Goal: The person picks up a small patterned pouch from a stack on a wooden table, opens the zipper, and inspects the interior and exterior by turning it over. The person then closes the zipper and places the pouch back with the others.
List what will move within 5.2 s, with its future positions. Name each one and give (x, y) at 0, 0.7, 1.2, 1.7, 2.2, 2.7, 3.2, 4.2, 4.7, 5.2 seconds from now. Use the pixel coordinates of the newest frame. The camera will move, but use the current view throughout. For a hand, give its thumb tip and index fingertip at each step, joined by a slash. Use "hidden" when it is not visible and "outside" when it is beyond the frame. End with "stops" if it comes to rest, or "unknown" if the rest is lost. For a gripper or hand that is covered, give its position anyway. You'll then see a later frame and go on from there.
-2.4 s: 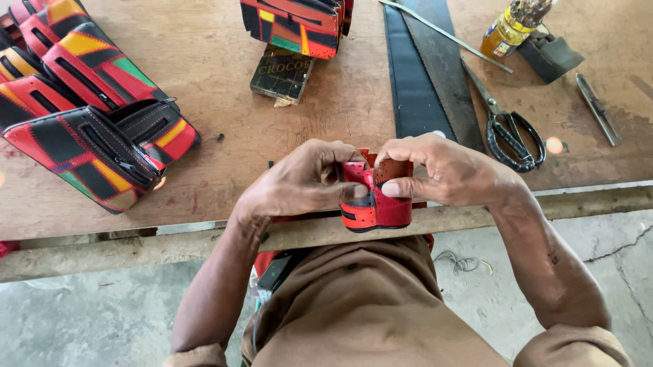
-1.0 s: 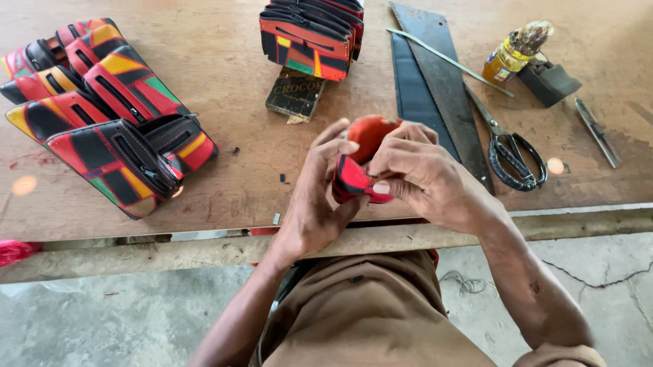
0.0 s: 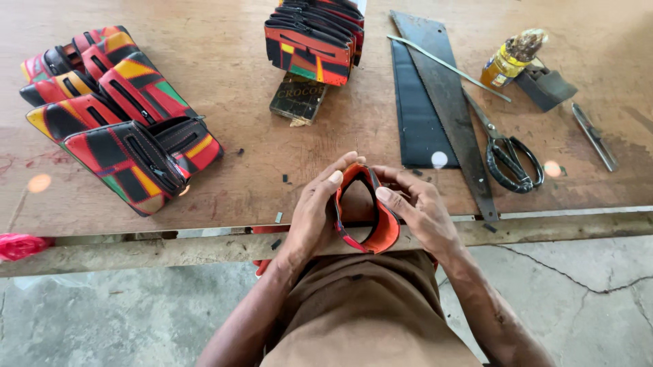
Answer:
red and black patchwork leather pouch: (364, 209) (358, 217) (357, 219) (358, 219) (356, 219) (357, 219) (355, 221) (356, 223) (352, 221) (350, 222)
left hand: (333, 170)/(355, 156) (354, 183)/(350, 166) (353, 185)/(351, 168) (352, 185)/(353, 172) (354, 188)/(353, 169) (352, 186)/(353, 169) (349, 188)/(350, 169) (347, 186)/(350, 164) stops
right hand: (381, 189)/(374, 171) (364, 189)/(368, 186) (365, 191)/(367, 183) (366, 192)/(365, 181) (367, 189)/(367, 182) (367, 189)/(364, 180) (363, 194)/(363, 177) (358, 183)/(357, 175) (363, 191)/(358, 173) (357, 191)/(357, 178)

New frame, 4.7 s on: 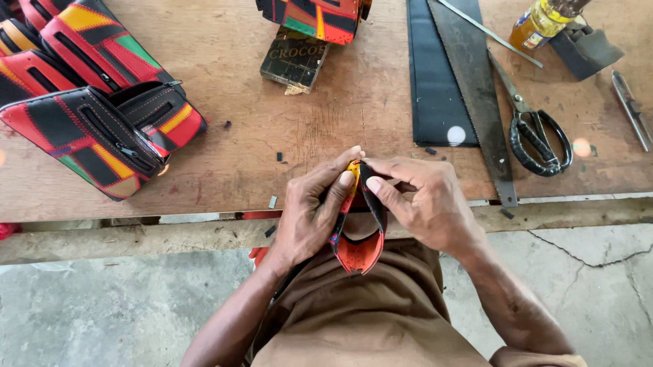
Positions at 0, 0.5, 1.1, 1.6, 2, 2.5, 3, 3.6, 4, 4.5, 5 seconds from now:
left hand: (350, 176)/(355, 151) (348, 173)/(351, 149) (348, 186)/(354, 152) (348, 196)/(350, 150) (347, 193)/(349, 148) (348, 193)/(349, 148) (350, 197)/(351, 147) (347, 200)/(350, 146) (348, 199)/(349, 146) (346, 198)/(345, 147) (342, 198)/(345, 145)
right hand: (372, 182)/(366, 160) (365, 182)/(365, 164) (369, 198)/(366, 174) (367, 195)/(364, 178) (365, 192)/(370, 190) (370, 201)/(381, 207) (371, 198)/(380, 204) (368, 197)/(375, 200) (369, 198)/(371, 194) (364, 201)/(367, 189) (360, 200)/(368, 191)

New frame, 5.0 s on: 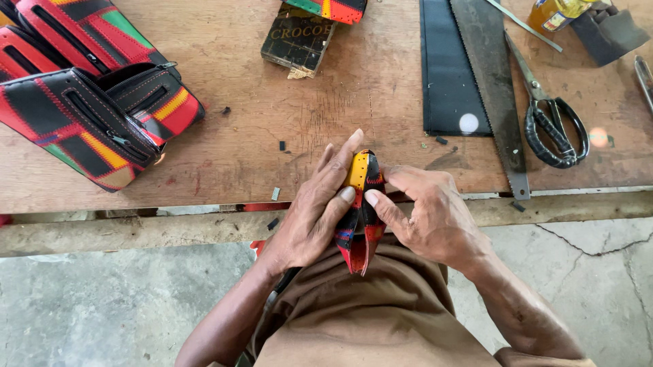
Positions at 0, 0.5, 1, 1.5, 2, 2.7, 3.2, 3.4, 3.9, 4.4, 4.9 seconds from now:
red and black patchwork leather pouch: (360, 212) (360, 215) (363, 221) (361, 229) (345, 173) (343, 183) (346, 185) (345, 186) (344, 186) (347, 192) (349, 193)
left hand: (349, 193)/(354, 136) (357, 189)/(356, 139) (361, 184)/(367, 145) (359, 189)/(364, 154) (346, 213)/(320, 205) (332, 207)/(321, 173) (340, 196)/(328, 169) (339, 195)/(321, 165) (338, 196)/(321, 164) (344, 193)/(309, 135) (344, 196)/(318, 136)
right hand: (369, 195)/(376, 185) (371, 192)/(387, 200) (376, 187)/(390, 197) (372, 181)/(383, 186) (373, 184)/(393, 136) (356, 194)/(376, 186) (355, 198)/(376, 189) (356, 195)/(376, 188) (356, 189)/(375, 188) (357, 178)/(375, 170) (356, 184)/(375, 177)

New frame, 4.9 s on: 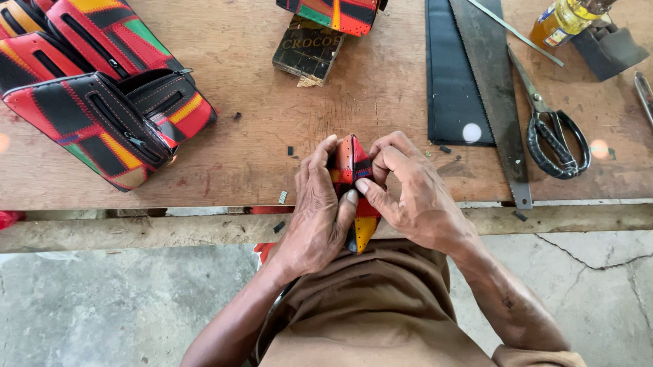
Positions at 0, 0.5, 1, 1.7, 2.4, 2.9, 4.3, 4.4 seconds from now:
red and black patchwork leather pouch: (355, 194) (356, 198) (359, 196) (357, 200) (365, 233) (383, 260) (382, 270) (382, 269)
left hand: (350, 197)/(327, 138) (352, 187)/(339, 142) (351, 181)/(341, 131) (349, 173)/(343, 137) (359, 199)/(357, 170) (373, 232)/(380, 210) (379, 229)/(381, 226) (379, 229)/(382, 227)
right hand: (362, 184)/(381, 179) (364, 178)/(375, 162) (363, 172)/(377, 163) (360, 169)/(371, 161) (379, 196)/(380, 179) (394, 229)/(399, 215) (396, 234)/(395, 219) (396, 234)/(395, 219)

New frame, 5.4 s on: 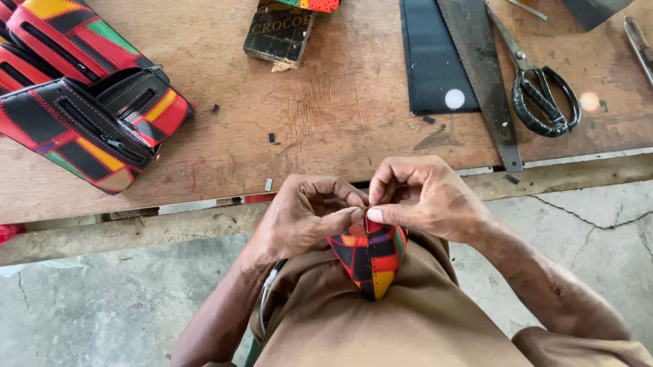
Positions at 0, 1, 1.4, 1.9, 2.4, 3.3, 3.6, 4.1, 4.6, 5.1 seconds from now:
left hand: (355, 214)/(359, 209) (357, 217)/(359, 208) (355, 218)/(359, 206) (355, 217)/(361, 206) (365, 221)/(368, 210) (357, 217)/(362, 203) (360, 219)/(363, 207) (360, 216)/(363, 203) (364, 214)/(367, 202) (370, 239)/(356, 172)
right hand: (372, 216)/(376, 203) (372, 215)/(374, 203) (377, 220)/(378, 203) (377, 225)/(380, 205) (380, 220)/(383, 207) (376, 229)/(375, 203) (376, 227)/(375, 207) (382, 221)/(378, 205) (383, 215)/(379, 206) (390, 218)/(386, 201)

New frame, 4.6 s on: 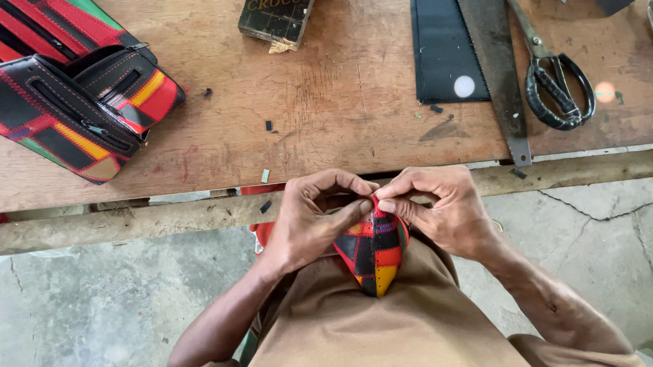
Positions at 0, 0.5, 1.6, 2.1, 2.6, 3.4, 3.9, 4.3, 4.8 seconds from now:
left hand: (366, 206)/(369, 194) (372, 233)/(359, 162) (366, 209)/(381, 181) (363, 212)/(372, 198) (363, 210)/(374, 195) (385, 250)/(371, 175) (377, 248)/(371, 170) (373, 243)/(371, 174) (375, 237)/(379, 177)
right hand: (386, 208)/(381, 198) (393, 211)/(390, 193) (387, 224)/(386, 200) (382, 229)/(382, 204) (394, 215)/(384, 202) (394, 218)/(388, 199) (385, 230)/(384, 205) (383, 228)/(385, 205) (389, 228)/(386, 204)

